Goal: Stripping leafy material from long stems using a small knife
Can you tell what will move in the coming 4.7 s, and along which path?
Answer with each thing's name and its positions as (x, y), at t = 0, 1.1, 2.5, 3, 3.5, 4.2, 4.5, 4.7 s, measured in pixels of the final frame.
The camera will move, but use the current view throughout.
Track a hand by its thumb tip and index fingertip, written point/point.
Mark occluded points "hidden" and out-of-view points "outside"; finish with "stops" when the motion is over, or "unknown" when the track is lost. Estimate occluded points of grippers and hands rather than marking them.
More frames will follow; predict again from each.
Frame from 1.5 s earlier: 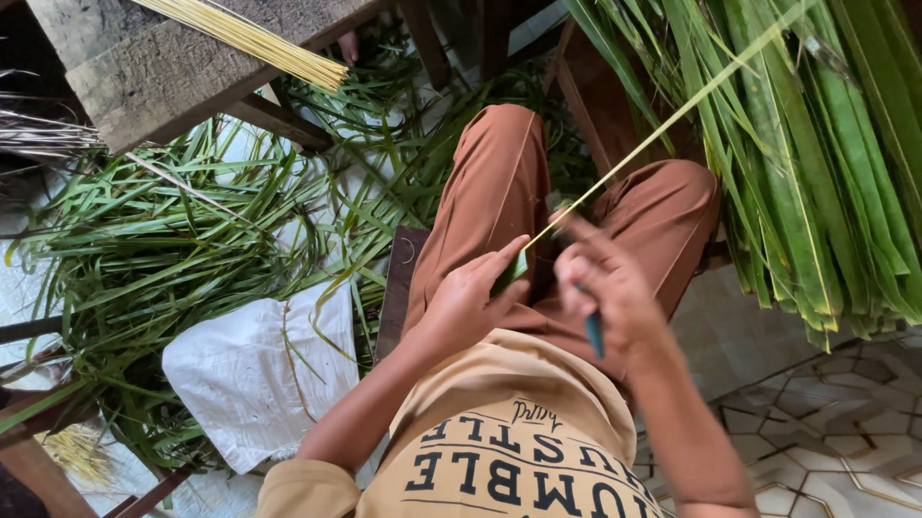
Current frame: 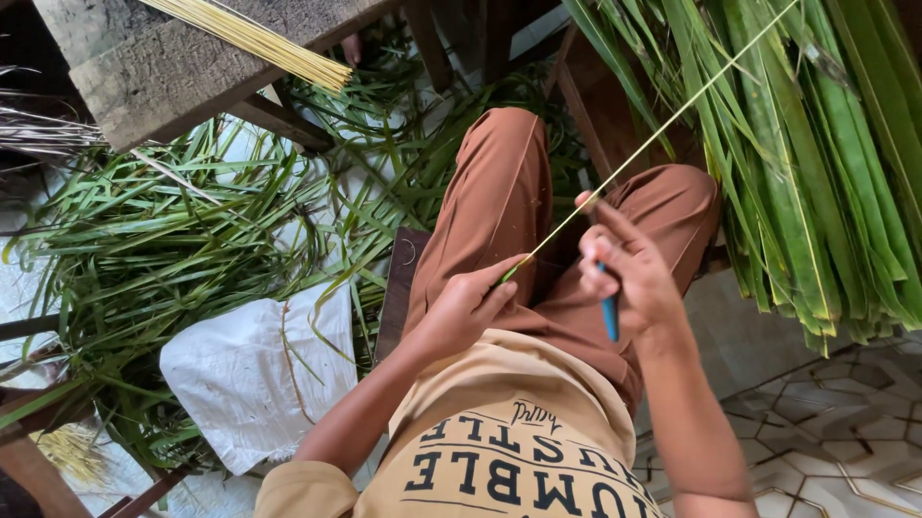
small knife with blue handle: (601, 268) (605, 275) (589, 261) (551, 280) (593, 264) (605, 272) (558, 264) (565, 262)
long thin palm leaf stem: (651, 138) (648, 141) (514, 132) (470, 219) (519, 201) (573, 215) (561, 211) (563, 211)
left hand: (510, 287)/(527, 254) (513, 287)/(525, 246) (502, 230)/(520, 223) (511, 216)/(503, 209) (531, 263)/(540, 234) (529, 251)/(544, 231) (535, 244)/(550, 227) (539, 245)/(552, 228)
right hand: (596, 244)/(586, 194) (596, 249)/(586, 198) (589, 249)/(591, 196) (546, 278)/(560, 220) (593, 257)/(591, 215) (605, 254)/(609, 198) (552, 272)/(564, 220) (562, 267)/(569, 222)

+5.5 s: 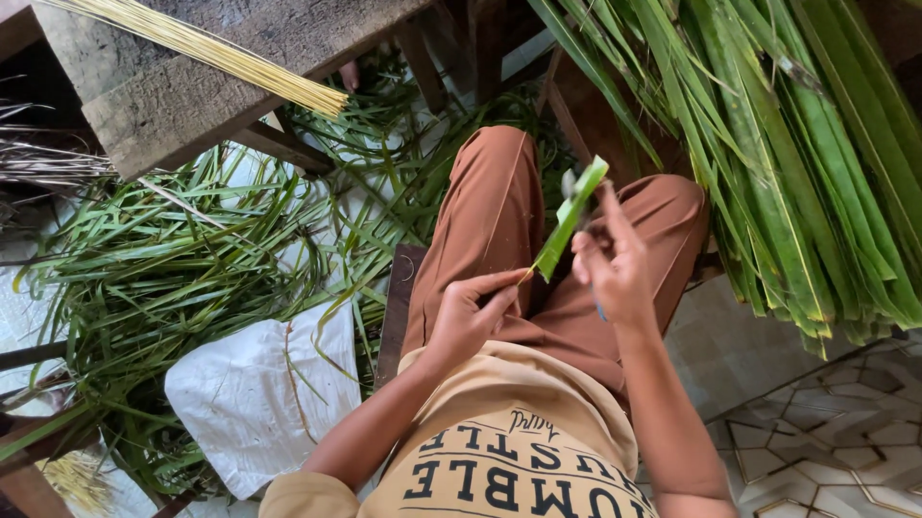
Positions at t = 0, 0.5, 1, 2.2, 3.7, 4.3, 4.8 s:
small knife with blue handle: (586, 245) (587, 234) (582, 246) (565, 244) (584, 263) (538, 306) (577, 267)
long thin palm leaf stem: (545, 256) (538, 255) (525, 242) (532, 244) (552, 240) (555, 228) (547, 242)
left hand: (514, 291)/(526, 271) (507, 297)/(521, 279) (493, 280)/(500, 269) (498, 286)/(507, 284) (512, 287)/(519, 286) (517, 272)/(526, 275) (503, 291)/(514, 292)
right hand: (583, 235)/(601, 185) (583, 226)/(591, 181) (575, 227)/(571, 194) (559, 225)/(573, 184) (580, 249)/(580, 206) (528, 304)/(530, 255) (571, 258)/(566, 214)

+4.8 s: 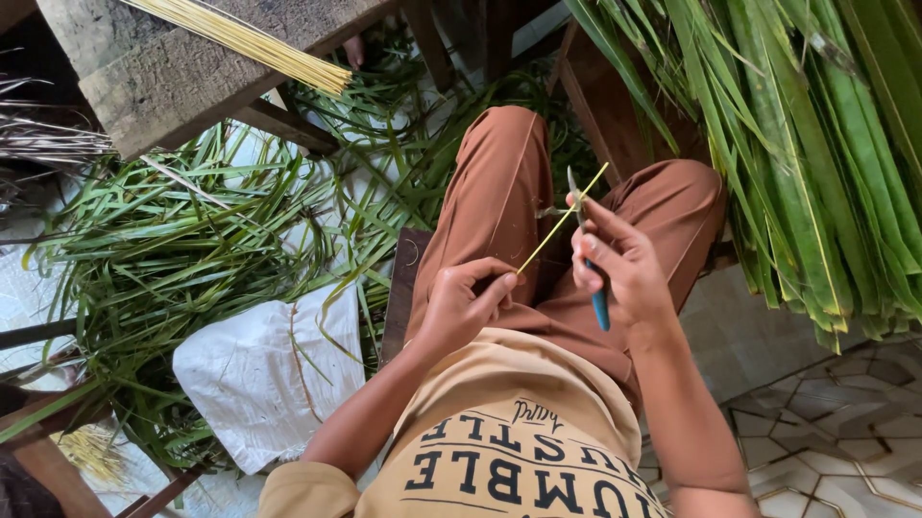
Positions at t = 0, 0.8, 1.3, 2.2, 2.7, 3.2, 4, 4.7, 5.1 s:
small knife with blue handle: (588, 252) (568, 286) (618, 234) (579, 275) (558, 292) (560, 293) (609, 262) (575, 283) (617, 249)
long thin palm leaf stem: (558, 226) (578, 211) (561, 226) (593, 197) (595, 193) (587, 192) (593, 212) (574, 218) (575, 221)
left hand: (511, 276)/(522, 277) (531, 259)/(539, 265) (509, 277)/(516, 280) (522, 269)/(531, 266) (521, 266)/(530, 259) (516, 267)/(527, 262) (518, 278)/(525, 270) (532, 273)/(539, 248) (526, 272)/(533, 258)
right hand: (582, 243)/(578, 196) (564, 280)/(562, 232) (616, 221)/(619, 171) (573, 267)/(567, 220) (554, 285)/(550, 237) (553, 286)/(550, 236) (607, 251)/(601, 200) (570, 273)/(565, 223) (615, 236)/(617, 183)

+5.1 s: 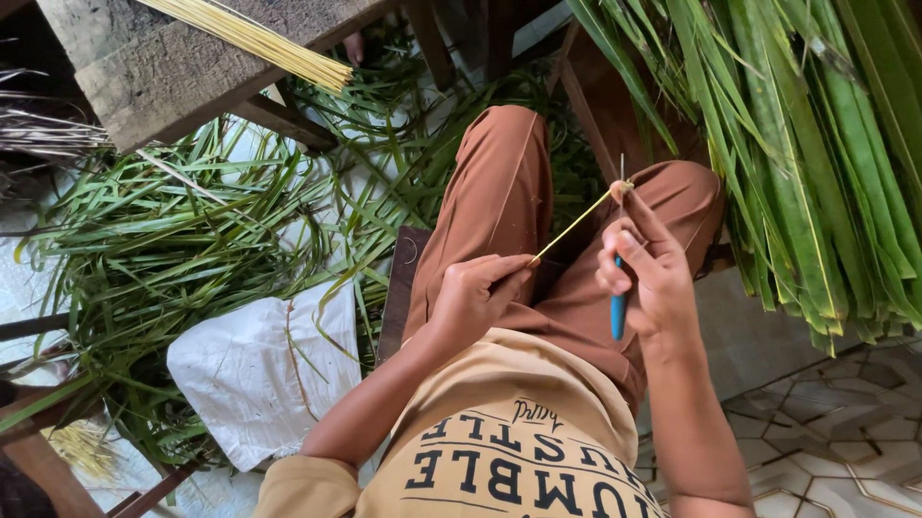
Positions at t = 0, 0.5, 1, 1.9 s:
small knife with blue handle: (619, 250) (602, 266) (570, 291) (622, 260)
right hand: (617, 237)/(620, 184) (601, 256)/(599, 203) (563, 284)/(561, 234) (618, 251)/(619, 197)

